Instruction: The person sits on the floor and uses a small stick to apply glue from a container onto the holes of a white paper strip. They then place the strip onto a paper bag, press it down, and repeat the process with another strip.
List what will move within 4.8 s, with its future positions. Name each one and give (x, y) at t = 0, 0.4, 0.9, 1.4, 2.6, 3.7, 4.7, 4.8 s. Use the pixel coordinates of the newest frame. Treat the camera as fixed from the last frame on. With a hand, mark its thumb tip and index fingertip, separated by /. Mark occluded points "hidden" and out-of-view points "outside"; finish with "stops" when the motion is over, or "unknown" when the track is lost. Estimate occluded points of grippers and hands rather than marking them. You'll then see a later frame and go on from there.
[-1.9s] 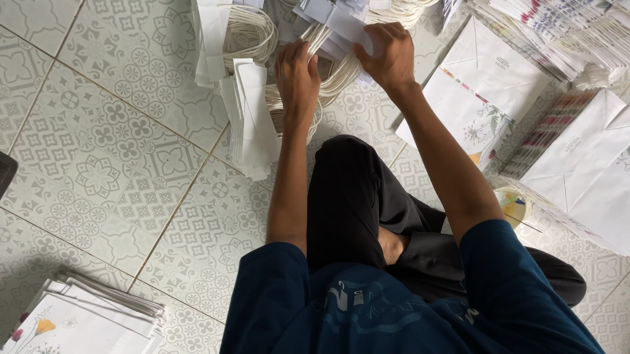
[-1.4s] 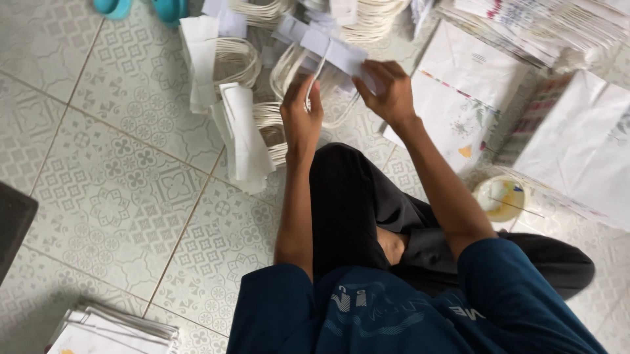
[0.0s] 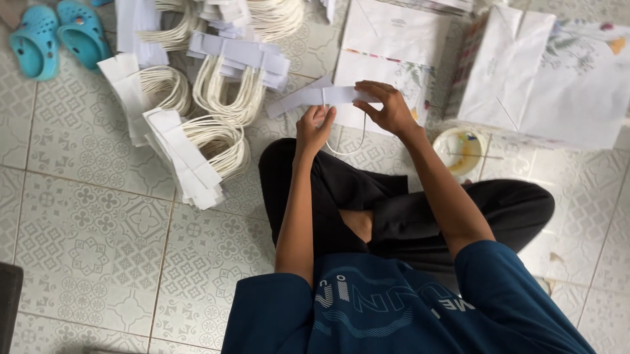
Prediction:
white paper strip with cord handle: (340, 95) (391, 104) (426, 107) (435, 104) stops
white paper strip with cord handle: (297, 97) (311, 86) stops
thin wooden glue stick: (479, 155) (479, 155) (479, 155) (479, 151) (470, 139) (472, 146) (461, 159) (463, 157)
left hand: (335, 107)/(327, 112) (384, 97)/(392, 105) (417, 104)/(420, 110) (430, 103)/(429, 109) (419, 105)/(425, 107) (427, 105)/(426, 106) (422, 106)/(425, 105) (420, 106)/(422, 104)
right hand: (355, 104)/(354, 89) (422, 115)/(428, 97) (499, 150)/(511, 137) (510, 148)/(509, 146) (499, 142)/(495, 140) (504, 148)/(501, 144) (495, 159)/(490, 154) (498, 159)/(494, 154)

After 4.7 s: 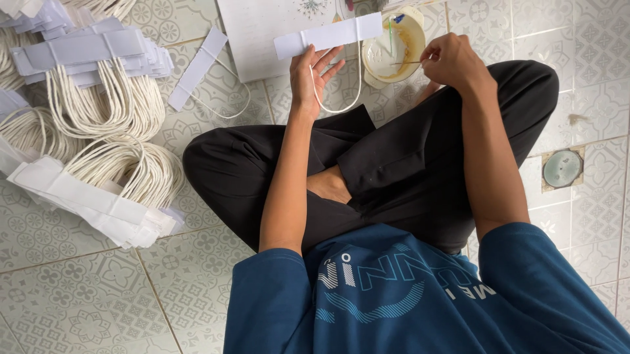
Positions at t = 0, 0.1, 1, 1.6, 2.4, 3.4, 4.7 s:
white paper strip with cord handle: (328, 36) (323, 35) (318, 35) (319, 34) (315, 36) (311, 34) (310, 34)
thin wooden glue stick: (413, 62) (414, 59) (338, 38) (341, 37) (350, 34) (362, 29) (393, 59)
left hand: (310, 47)/(318, 40) (307, 48)/(314, 41) (294, 55)/(314, 42) (293, 55)/(316, 49) (289, 56)/(311, 46) (285, 56)/(305, 41) (284, 55)/(304, 40)
right hand: (433, 64)/(426, 59) (435, 62)/(430, 57) (357, 40)/(352, 39) (361, 39)/(356, 40) (367, 35)/(362, 36) (379, 33)/(374, 34) (411, 58)/(402, 55)

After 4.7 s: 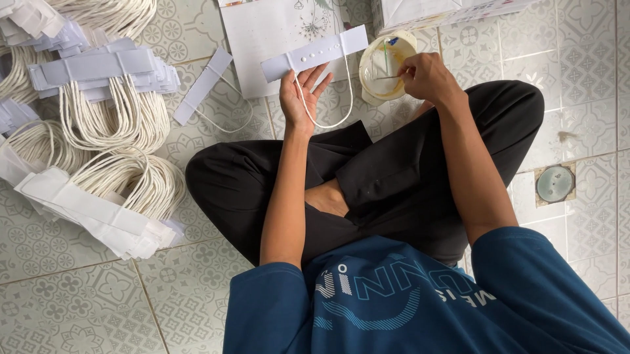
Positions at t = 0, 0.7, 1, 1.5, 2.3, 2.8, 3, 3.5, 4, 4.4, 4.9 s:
white paper strip with cord handle: (315, 53) (319, 54) (321, 54) (321, 53) (350, 74) (352, 84) (352, 99) (355, 107) (354, 105) (353, 104) (348, 100)
thin wooden glue stick: (393, 77) (398, 46) (383, 46) (387, 40) (349, 58) (352, 61) (353, 66) (354, 69) (354, 70) (354, 74) (355, 78)
left hand: (291, 72)/(309, 58) (297, 71)/(315, 57) (298, 71)/(317, 57) (298, 71)/(317, 58) (329, 78)/(344, 75) (330, 83)/(338, 82) (333, 93)/(339, 92) (335, 99)/(339, 99) (335, 97)/(339, 100) (334, 97)/(340, 98) (328, 91)/(334, 94)
right hand: (410, 75)/(401, 73) (415, 53)/(410, 48) (398, 50)/(394, 47) (397, 46)/(395, 44) (371, 54)/(363, 51) (373, 52)/(370, 50) (371, 56)/(367, 54) (372, 61)/(367, 57) (372, 62)/(367, 59) (374, 66)/(365, 62) (375, 69)/(367, 65)

